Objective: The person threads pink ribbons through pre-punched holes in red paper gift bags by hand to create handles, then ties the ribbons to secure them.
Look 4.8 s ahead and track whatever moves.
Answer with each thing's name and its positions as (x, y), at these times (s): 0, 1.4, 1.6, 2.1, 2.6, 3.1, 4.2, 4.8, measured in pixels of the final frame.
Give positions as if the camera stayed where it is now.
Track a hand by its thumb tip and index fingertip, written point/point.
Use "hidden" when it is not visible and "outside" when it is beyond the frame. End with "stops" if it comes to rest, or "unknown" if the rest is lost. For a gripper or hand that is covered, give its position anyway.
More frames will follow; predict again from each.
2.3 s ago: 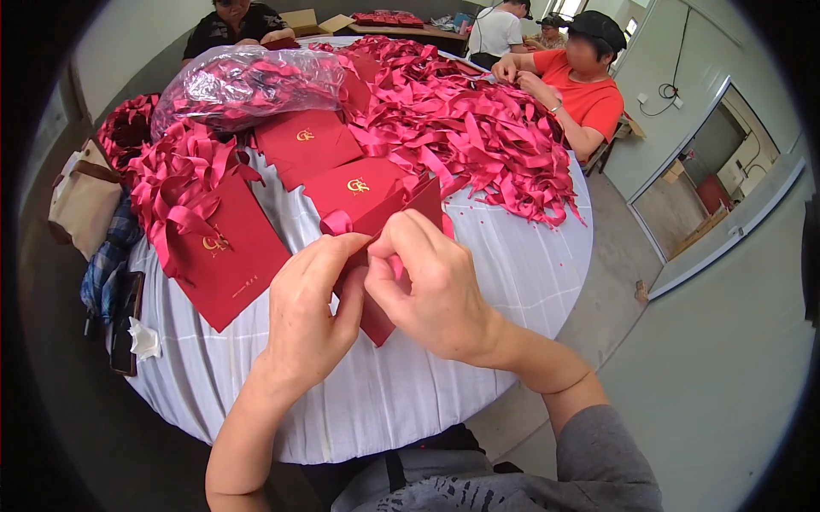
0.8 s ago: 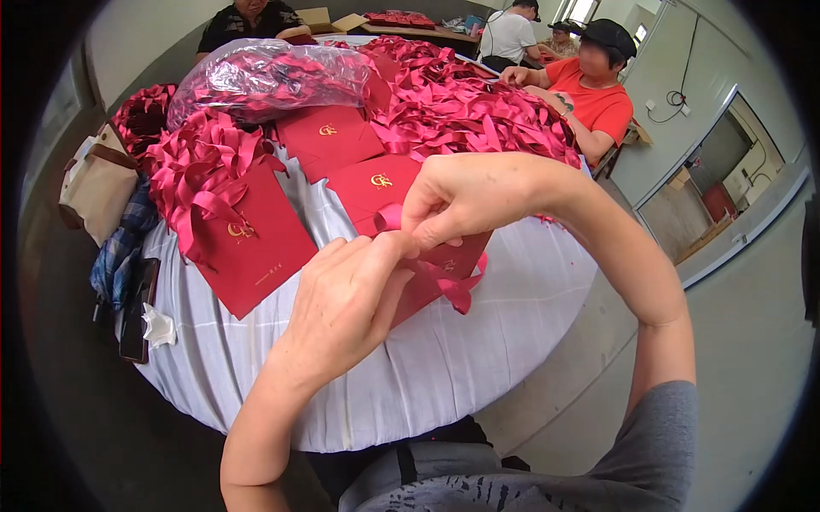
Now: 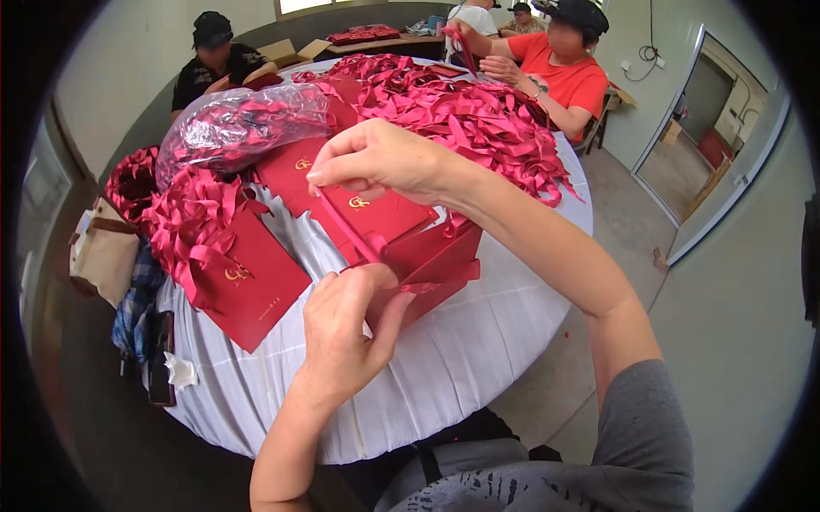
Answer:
red paper gift bag: (429, 275) (400, 265) (399, 260) (386, 258) (379, 263) (386, 265) (410, 279) (414, 334)
pink satin ribbon: (365, 246) (441, 272) (455, 260) (452, 285) (431, 273) (432, 276) (432, 317) (444, 260)
left hand: (403, 296)/(391, 283) (366, 268)/(357, 252) (367, 256)/(368, 246) (376, 227)/(379, 207) (373, 226)/(382, 210) (379, 230)/(388, 213) (402, 253)/(410, 230) (411, 293)/(417, 270)
right hand: (313, 179)/(315, 194) (498, 268)/(488, 266) (517, 259)/(514, 247) (505, 216)/(489, 237) (419, 227)/(417, 247) (412, 234)/(422, 255) (421, 245)/(429, 270) (439, 281)/(455, 252)

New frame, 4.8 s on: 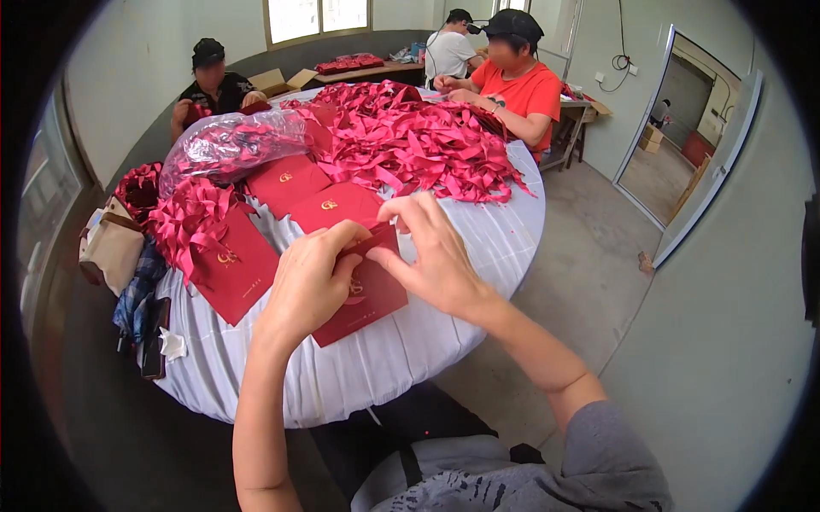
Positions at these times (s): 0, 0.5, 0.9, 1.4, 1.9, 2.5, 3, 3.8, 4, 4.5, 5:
red paper gift bag: (359, 292) (367, 291) (363, 290) (366, 287) (371, 289) (379, 286) (382, 282) (387, 280) (383, 281) (365, 286) (378, 300)
pink satin ribbon: (381, 230) (397, 288) (383, 281) (357, 214) (348, 219) (366, 238) (354, 209) (381, 205) (385, 205) (364, 260) (375, 276)
left hand: (354, 257)/(359, 238) (362, 267)/(360, 247) (356, 262)/(356, 243) (362, 271)/(357, 259) (362, 270)/(356, 262) (373, 274)/(362, 272) (377, 268)/(365, 272) (381, 272)/(368, 277) (378, 265)/(363, 271) (293, 241)/(286, 278) (362, 247)/(367, 261)
right hand: (379, 249)/(389, 223) (373, 247)/(385, 248) (364, 245)/(359, 248) (355, 147)/(351, 151) (356, 232)/(343, 237) (385, 209)/(406, 246) (356, 204)/(342, 220) (379, 161)/(367, 182) (383, 175)/(368, 191) (384, 207)/(385, 215) (384, 217)/(385, 216)

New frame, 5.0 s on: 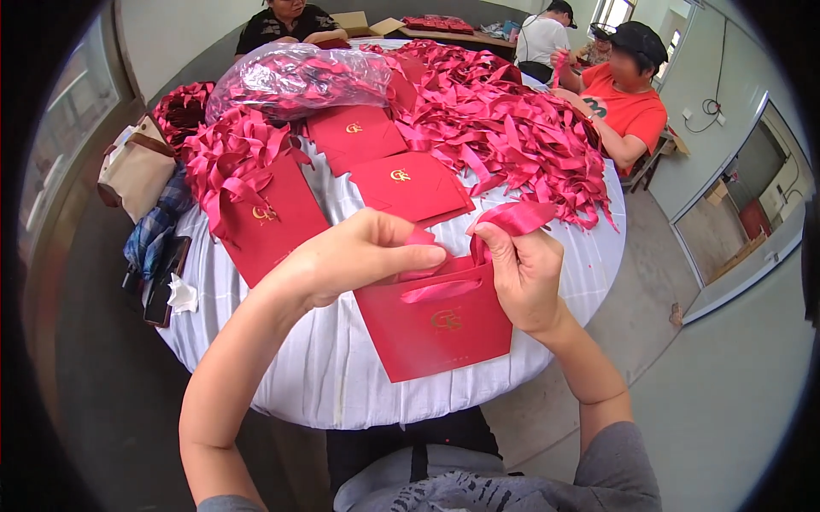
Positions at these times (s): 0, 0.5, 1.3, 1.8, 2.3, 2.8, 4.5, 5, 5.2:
red paper gift bag: (438, 317) (396, 308) (272, 220) stops
pink satin ribbon: (442, 288) (397, 278) (265, 185) stops
red paper gift bag: (409, 187) (409, 187) (405, 189) (424, 194) (432, 211) (431, 208) (382, 202) (386, 212) (400, 228)
pink satin ribbon: hidden hidden hidden hidden hidden hidden (475, 280) (478, 251) (466, 259)
left hand: (441, 257)/(439, 269) (332, 187)/(344, 189) (359, 226)/(351, 203) (368, 228)/(356, 205) (369, 210)/(391, 165) (373, 200)/(400, 174) (335, 189)/(333, 180) (331, 188)/(336, 185) (344, 191)/(356, 192)
right hand: (479, 227)/(478, 224) (438, 219)/(430, 216) (453, 190)/(471, 192) (468, 211)/(476, 204) (472, 244)/(475, 211) (446, 214)/(436, 173) (491, 219)/(512, 229) (495, 163)/(501, 171) (430, 169)/(434, 160)

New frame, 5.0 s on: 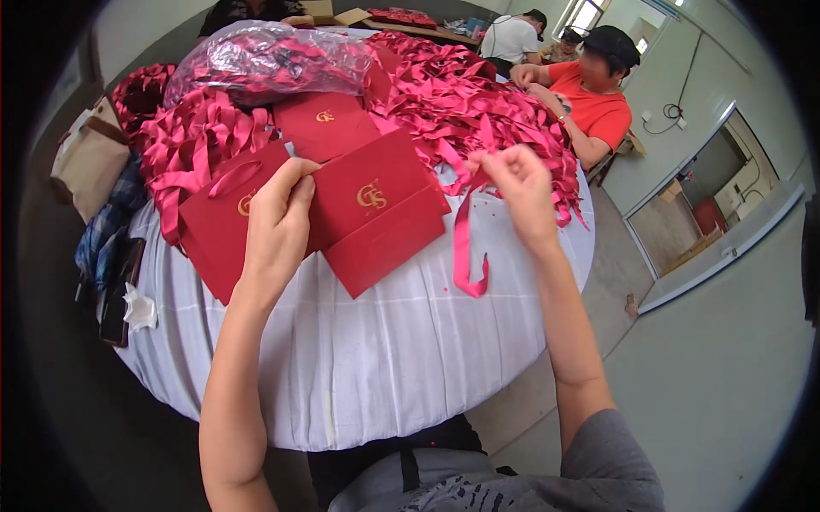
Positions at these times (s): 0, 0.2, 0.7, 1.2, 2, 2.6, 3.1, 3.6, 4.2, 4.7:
red paper gift bag: (375, 209) (393, 226) (390, 238) (390, 243) (391, 244) (400, 197) (408, 193) (394, 242) (406, 241) (417, 239)
pink satin ribbon: (463, 250) (468, 260) (442, 281) (416, 216) (423, 222) (432, 232) (446, 289) (425, 290) stops
left hand: (309, 181)/(314, 177) (324, 184)/(337, 186) (341, 190)/(350, 190) (346, 194)/(354, 193) (367, 215)/(363, 193) (370, 226)/(383, 200) (369, 230)/(397, 198) (373, 227)/(387, 198) (374, 230)/(383, 210) (376, 234)/(386, 211)
right hand: (482, 160)/(488, 168) (433, 164)/(435, 154) (383, 204)/(381, 194) (388, 211)/(396, 201) (393, 213)/(411, 211) (399, 221)/(417, 221) (402, 219)/(405, 222) (411, 180)/(419, 173) (403, 206)/(403, 215) (404, 206)/(396, 214)

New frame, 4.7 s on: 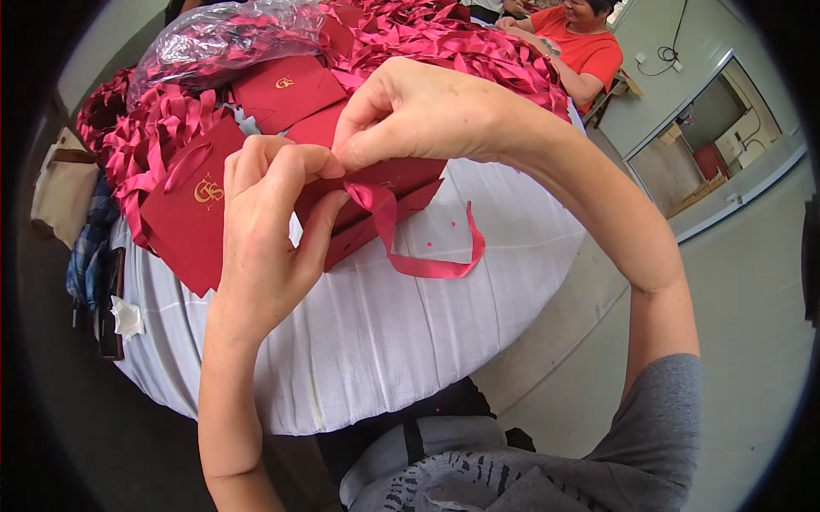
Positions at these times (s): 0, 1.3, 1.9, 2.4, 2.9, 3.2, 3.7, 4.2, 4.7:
red paper gift bag: (374, 198) (382, 198) (342, 206) (371, 187) (371, 190) (372, 189) (368, 188) (371, 189) (393, 197)
pink satin ribbon: (395, 250) (346, 210) (427, 246) (470, 91) (433, 223) (413, 220) (395, 205) (421, 209) (423, 209)
left hand: (329, 200)/(331, 172) (317, 199)/(314, 179) (307, 185)/(301, 169) (303, 165)/(316, 149) (340, 142)/(317, 142) (362, 132)/(370, 119) (369, 124)/(370, 126) (372, 129)/(372, 127) (395, 145)/(406, 127)
right hand: (353, 163)/(349, 173) (309, 73)/(309, 71) (381, 197)/(357, 164) (595, 87)/(570, 54) (508, 81)/(474, 85) (434, 114)/(415, 141) (410, 145)/(421, 159) (406, 152)/(422, 164) (415, 147)/(427, 161)

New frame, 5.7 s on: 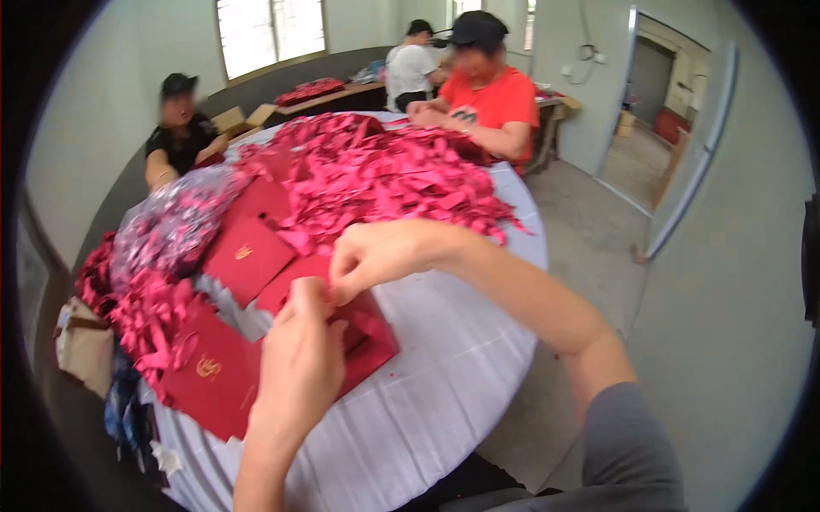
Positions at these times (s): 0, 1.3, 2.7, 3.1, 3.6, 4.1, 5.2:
red paper gift bag: (359, 335) (361, 333) (340, 340) (337, 343) (340, 342) (337, 370) (344, 378)
pink satin ribbon: (333, 301) (330, 258) (325, 330) (325, 327) (329, 322) (318, 326) (320, 339)
left hand: (335, 324)/(325, 293) (342, 316)/(336, 297) (259, 292)/(254, 301) (281, 288)/(300, 295) (305, 296)/(304, 292) (273, 282)/(260, 275) (278, 322)/(271, 331)
right hand: (344, 296)/(366, 294) (348, 241)/(330, 251) (324, 262)/(325, 277) (326, 257)/(331, 277) (331, 258)/(335, 276) (316, 293)/(333, 298) (317, 308)/(339, 311)

